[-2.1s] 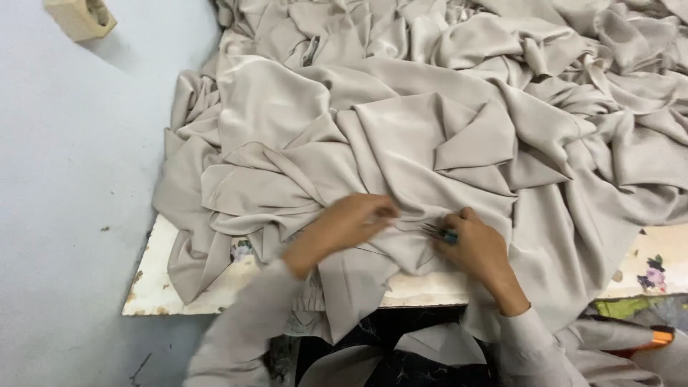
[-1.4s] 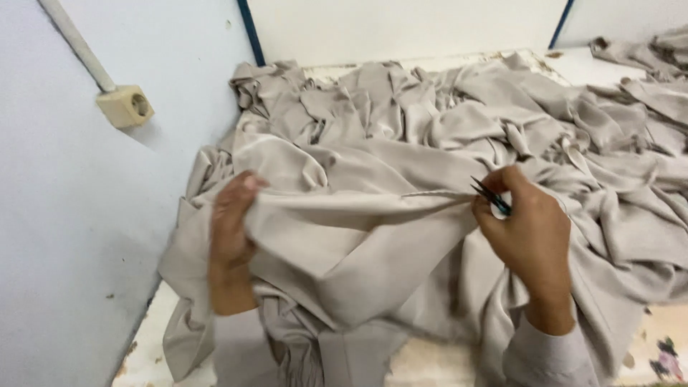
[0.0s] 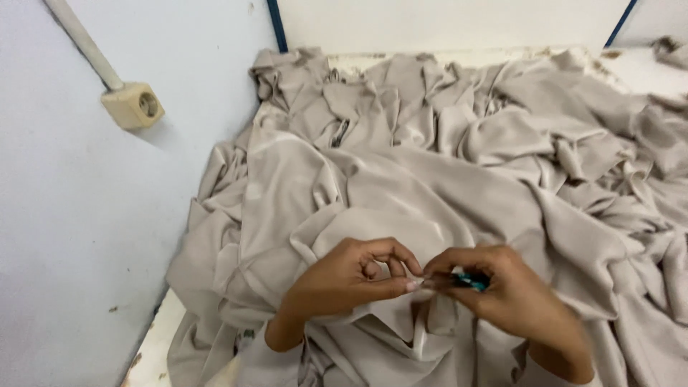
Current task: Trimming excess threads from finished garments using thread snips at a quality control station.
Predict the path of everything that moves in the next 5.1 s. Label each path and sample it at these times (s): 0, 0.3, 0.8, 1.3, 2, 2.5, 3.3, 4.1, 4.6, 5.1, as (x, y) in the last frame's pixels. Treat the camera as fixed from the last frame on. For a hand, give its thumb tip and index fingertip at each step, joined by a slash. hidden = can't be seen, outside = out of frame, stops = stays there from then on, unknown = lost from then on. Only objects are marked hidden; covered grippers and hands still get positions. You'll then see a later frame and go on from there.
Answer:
teal-handled thread snips: (462, 281) (555, 255) (512, 262) (453, 294) (502, 308) (539, 272) (540, 258) (546, 268) (437, 301) (532, 241)
beige satin garment: (414, 263) (409, 262) (411, 260) (410, 268) (423, 283) (425, 278) (414, 272) (411, 268) (407, 259) (399, 260)
left hand: (414, 284)/(419, 278) (373, 284)/(375, 289) (374, 280)/(379, 277) (391, 319)/(395, 311) (422, 319)/(426, 308) (386, 299)/(386, 292) (356, 296)/(354, 292) (333, 292)/(329, 289) (402, 311)/(401, 299) (319, 298)/(325, 301)
right hand: (429, 289)/(422, 279) (517, 249)/(509, 239) (470, 258)/(467, 258) (444, 316)/(414, 301) (462, 342)/(428, 283) (504, 276)/(486, 271) (498, 258)/(496, 256) (495, 271)/(485, 260) (413, 321)/(396, 311) (504, 238)/(506, 227)

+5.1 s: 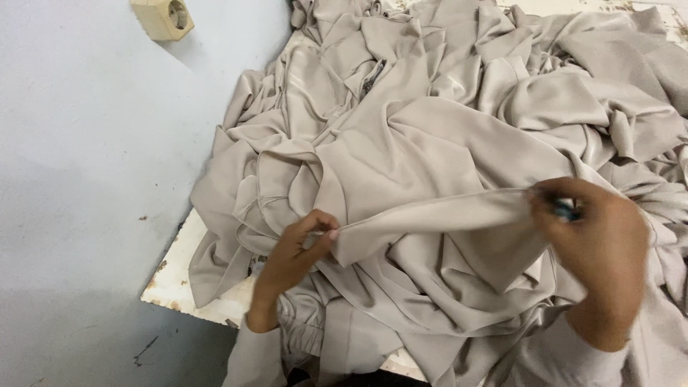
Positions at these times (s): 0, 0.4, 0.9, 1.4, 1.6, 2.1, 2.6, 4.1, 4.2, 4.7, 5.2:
teal-handled thread snips: (563, 210) (507, 229) (442, 251) (491, 211) (428, 257) (532, 209) (489, 227) (425, 249) (430, 247) (418, 239) (407, 245)
beige satin garment: (419, 210) (417, 210) (410, 209) (410, 211) (407, 212) (411, 214) (407, 214) (406, 211) (407, 210) (397, 209) (396, 209)
left hand: (335, 233)/(341, 237) (373, 259)/(372, 256) (401, 279)/(398, 265) (361, 250)/(366, 247) (384, 260)/(380, 242) (327, 240)/(332, 245) (367, 259)/(360, 262) (384, 261)/(337, 236) (373, 252)/(346, 240) (358, 263)/(365, 267) (370, 260)/(372, 266)
right hand: (534, 203)/(538, 192) (460, 235)/(456, 221) (413, 272)/(405, 261) (470, 215)/(470, 186) (395, 272)/(392, 265) (503, 204)/(502, 193) (447, 235)/(439, 221) (390, 258)/(382, 244) (403, 249)/(398, 245) (404, 252)/(406, 232) (400, 250)/(402, 241)

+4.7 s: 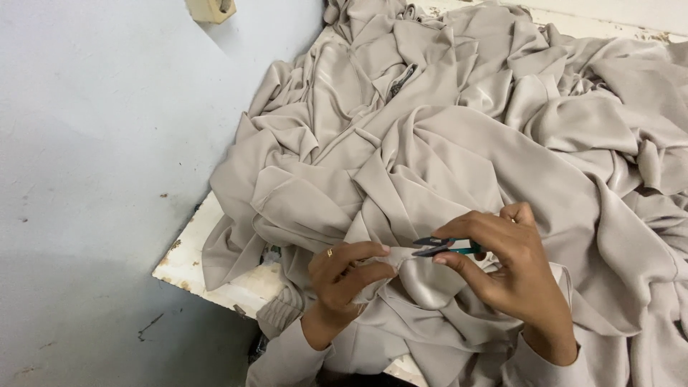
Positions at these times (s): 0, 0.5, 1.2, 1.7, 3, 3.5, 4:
teal-handled thread snips: (447, 248) (437, 253) (486, 253) (481, 278) (459, 267) (457, 280) (483, 249)
beige satin garment: (430, 215) (430, 215) (436, 215) (439, 215) (440, 219) (441, 216) (443, 210)
left hand: (385, 265)/(390, 270) (399, 264)/(399, 269) (408, 255)/(392, 257) (408, 261)/(401, 241) (412, 272)/(405, 232) (430, 279)/(418, 227) (453, 276)/(466, 265)
right hand: (431, 260)/(435, 239) (429, 257)/(431, 248) (454, 231)/(444, 228) (455, 248)/(449, 239) (432, 278)/(437, 242) (471, 287)/(423, 264) (489, 260)/(458, 239)

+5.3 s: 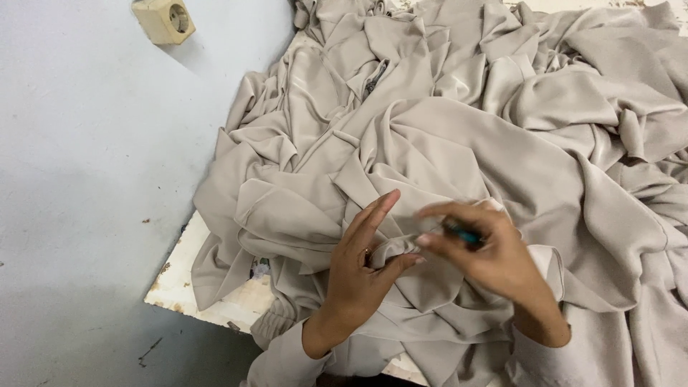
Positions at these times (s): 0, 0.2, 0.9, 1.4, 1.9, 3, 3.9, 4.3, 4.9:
teal-handled thread snips: (462, 232) (479, 224) (444, 252) (445, 227) (430, 246) (501, 343) (461, 330) (456, 329) (453, 328)
left hand: (420, 257)/(395, 195) (423, 260)/(390, 195) (423, 264)/(380, 187) (408, 253)/(409, 226) (406, 252)/(409, 219) (426, 325)/(418, 312) (416, 326)/(398, 296) (417, 327)/(403, 294) (418, 326)/(402, 291)
right hand: (420, 245)/(413, 220) (442, 214)/(436, 212) (453, 246)/(421, 233) (420, 231)/(429, 200) (406, 238)/(430, 243) (467, 329)/(470, 326) (455, 328)/(461, 318) (460, 328)/(468, 321) (467, 328)/(464, 320)

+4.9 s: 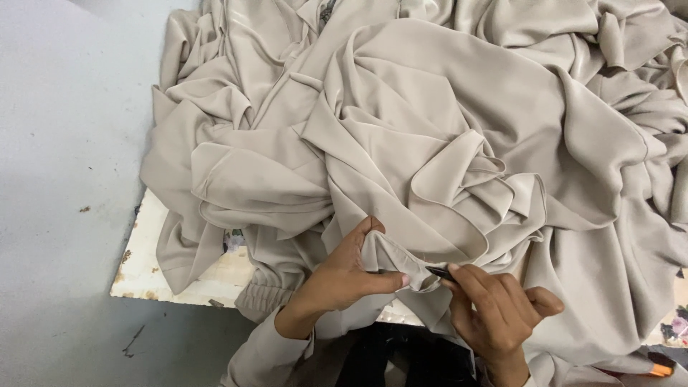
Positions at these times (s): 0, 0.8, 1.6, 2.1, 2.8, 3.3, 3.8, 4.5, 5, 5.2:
teal-handled thread snips: (444, 273) (438, 272) (465, 282) (461, 279) (518, 291) (475, 307) (510, 292) (511, 323) (446, 327) (491, 364)
left hand: (408, 277)/(387, 243) (413, 285)/(384, 258) (413, 270)/(377, 256) (410, 270)/(379, 260) (415, 263)/(373, 236) (419, 272)/(367, 247) (416, 288)/(365, 279) (402, 282)/(384, 293) (398, 268)/(393, 289) (370, 240)/(386, 270)
right hand: (459, 271)/(455, 264) (467, 272)/(453, 270) (449, 284)/(454, 268) (447, 277)/(449, 269) (490, 264)/(493, 263) (453, 278)/(457, 262) (476, 267)/(475, 268) (470, 325)/(467, 325) (427, 274)/(417, 265) (449, 331)/(436, 326)

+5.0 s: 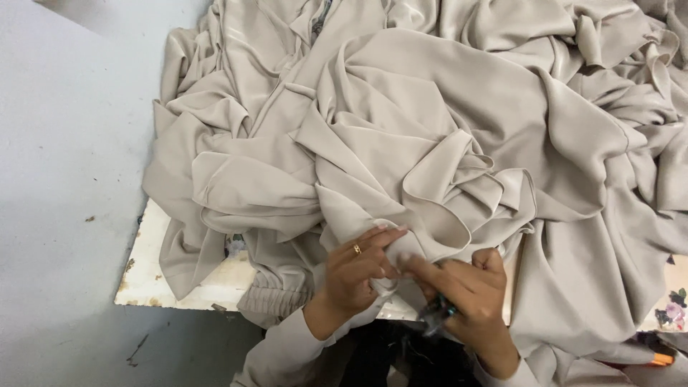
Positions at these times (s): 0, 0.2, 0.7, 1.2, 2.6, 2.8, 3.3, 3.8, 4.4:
teal-handled thread snips: (439, 314) (480, 345) (447, 267) (437, 261) (453, 318) (442, 297) (423, 272) (423, 275) (424, 283)
left hand: (390, 260)/(387, 282) (364, 236)/(380, 264) (386, 247)/(390, 269) (382, 246)/(392, 265) (381, 251)/(371, 240) (375, 249)/(382, 269) (387, 255)/(389, 274) (393, 258)/(390, 290) (401, 254)/(370, 246)
right hand: (419, 265)/(409, 256) (440, 315)/(429, 313) (452, 268)/(457, 257) (448, 261)/(447, 254) (428, 285)/(418, 298) (415, 323)/(425, 278) (426, 275)/(431, 266) (430, 275)/(437, 267) (421, 289)/(424, 274)

